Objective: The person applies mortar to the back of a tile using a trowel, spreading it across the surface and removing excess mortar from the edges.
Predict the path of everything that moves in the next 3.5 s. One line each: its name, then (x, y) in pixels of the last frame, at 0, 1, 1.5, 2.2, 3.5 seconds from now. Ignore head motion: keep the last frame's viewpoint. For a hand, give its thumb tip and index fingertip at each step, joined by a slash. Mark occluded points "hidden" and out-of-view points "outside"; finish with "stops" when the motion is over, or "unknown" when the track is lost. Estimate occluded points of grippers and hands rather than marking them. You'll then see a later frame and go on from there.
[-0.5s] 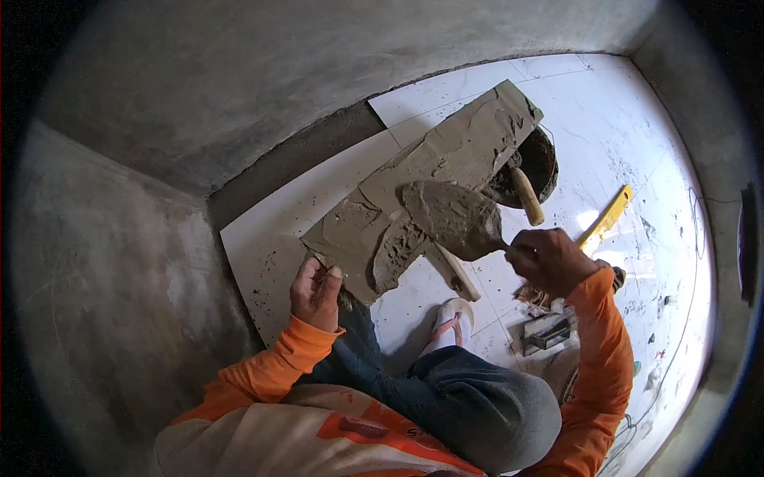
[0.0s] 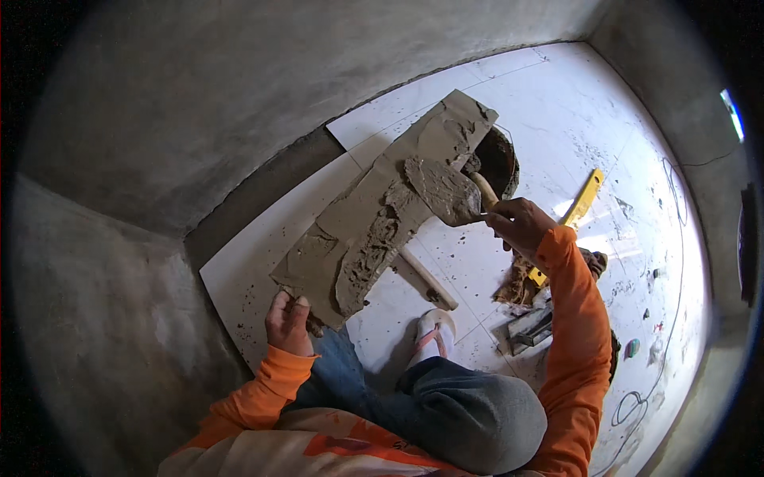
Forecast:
long mortar-coated tile: (384, 205) (385, 204) (383, 201) (402, 202) (380, 164)
mortar-covered trowel with rounded blade: (451, 196) (389, 264) (503, 165) (389, 279) hidden
left hand: (302, 298)/(308, 296) (300, 298)/(302, 296) (287, 292)/(286, 275) (314, 283)/(316, 267) (281, 283)/(264, 255)
right hand: (493, 219)/(498, 230) (445, 297)/(452, 292) (496, 203)/(497, 208) (440, 336)/(443, 326) (526, 96)/(523, 114)

